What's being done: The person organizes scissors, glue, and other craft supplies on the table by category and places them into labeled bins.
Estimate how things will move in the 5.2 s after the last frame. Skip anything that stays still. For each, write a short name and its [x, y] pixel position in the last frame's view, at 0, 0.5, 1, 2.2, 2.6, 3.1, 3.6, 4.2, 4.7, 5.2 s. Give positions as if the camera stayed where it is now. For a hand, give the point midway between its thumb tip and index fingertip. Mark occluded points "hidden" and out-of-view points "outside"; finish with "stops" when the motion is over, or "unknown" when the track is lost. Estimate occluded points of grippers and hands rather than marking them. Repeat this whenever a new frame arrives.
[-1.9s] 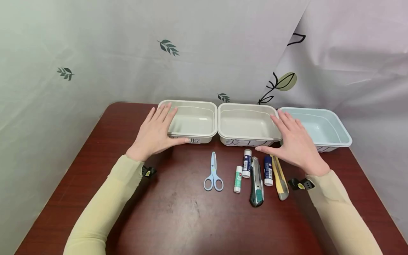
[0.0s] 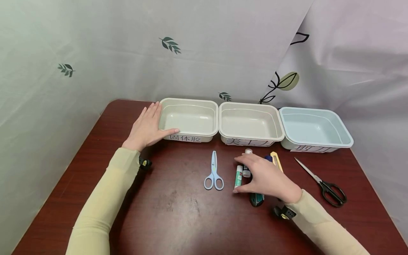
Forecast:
green and white glue stick: [238, 178] [238, 179] [238, 176] [229, 126] [225, 112] [215, 112] [204, 125] stops
right hand: [233, 177] [234, 182] [233, 177] [226, 126] [222, 111] [211, 108] [213, 111] [219, 113] [231, 123] [241, 138]

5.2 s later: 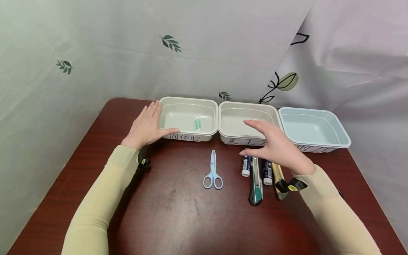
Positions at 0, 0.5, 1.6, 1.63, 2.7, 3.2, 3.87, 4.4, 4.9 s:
blue glue stick with white ends: [246, 163] [246, 163] [246, 163] [246, 163] [246, 162] [245, 161] [239, 162] [238, 157] [241, 141]
right hand: [241, 137] [249, 148] [246, 160] [246, 160] [243, 162] [241, 161] [235, 162] [234, 157] [238, 141]

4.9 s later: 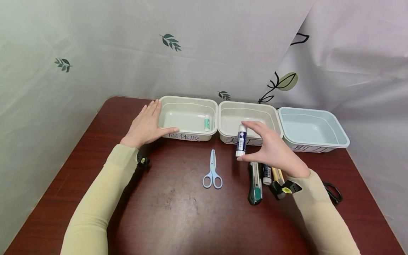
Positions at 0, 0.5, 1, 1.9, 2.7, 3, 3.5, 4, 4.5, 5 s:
blue glue stick with white ends: [242, 141] [233, 124] [224, 109] [206, 109] [183, 124] stops
right hand: [238, 140] [231, 123] [220, 108] [201, 107] [202, 105] [204, 105] [212, 106] [225, 112] [242, 123] [256, 141]

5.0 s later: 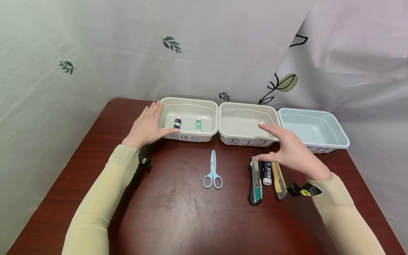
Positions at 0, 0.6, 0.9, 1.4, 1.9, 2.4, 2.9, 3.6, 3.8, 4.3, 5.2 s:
dark blue glue stick with blue cap: [267, 171] [267, 171] [267, 171] [267, 171] [267, 170] [267, 167] [262, 154] [242, 131] [236, 125] [219, 111] [204, 124]
right hand: [256, 142] [264, 158] [266, 164] [265, 170] [264, 171] [264, 167] [260, 156] [239, 130] [233, 125] [215, 112] [205, 107]

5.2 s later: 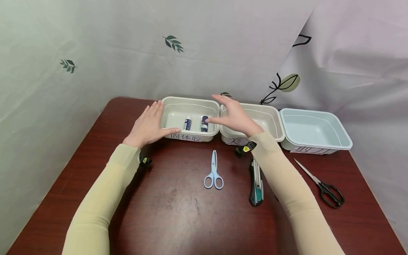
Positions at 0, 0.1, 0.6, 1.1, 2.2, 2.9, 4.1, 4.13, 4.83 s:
right hand: [206, 107] [207, 107] [216, 109] [226, 113] [256, 137] [260, 161] [248, 173] stops

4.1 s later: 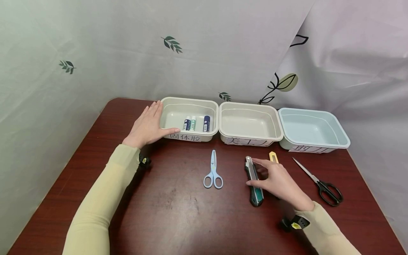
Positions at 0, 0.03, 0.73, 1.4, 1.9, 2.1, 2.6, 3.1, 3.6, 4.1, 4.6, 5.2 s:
green and black utility knife: [254, 181] [254, 181] [254, 181] [254, 182] [263, 158] [269, 139] [271, 102] [256, 112] [252, 123] [247, 129] stops
right hand: [247, 172] [247, 172] [246, 171] [247, 173] [255, 149] [262, 129] [266, 92] [248, 104] [244, 118] [243, 120] [249, 106] [257, 103]

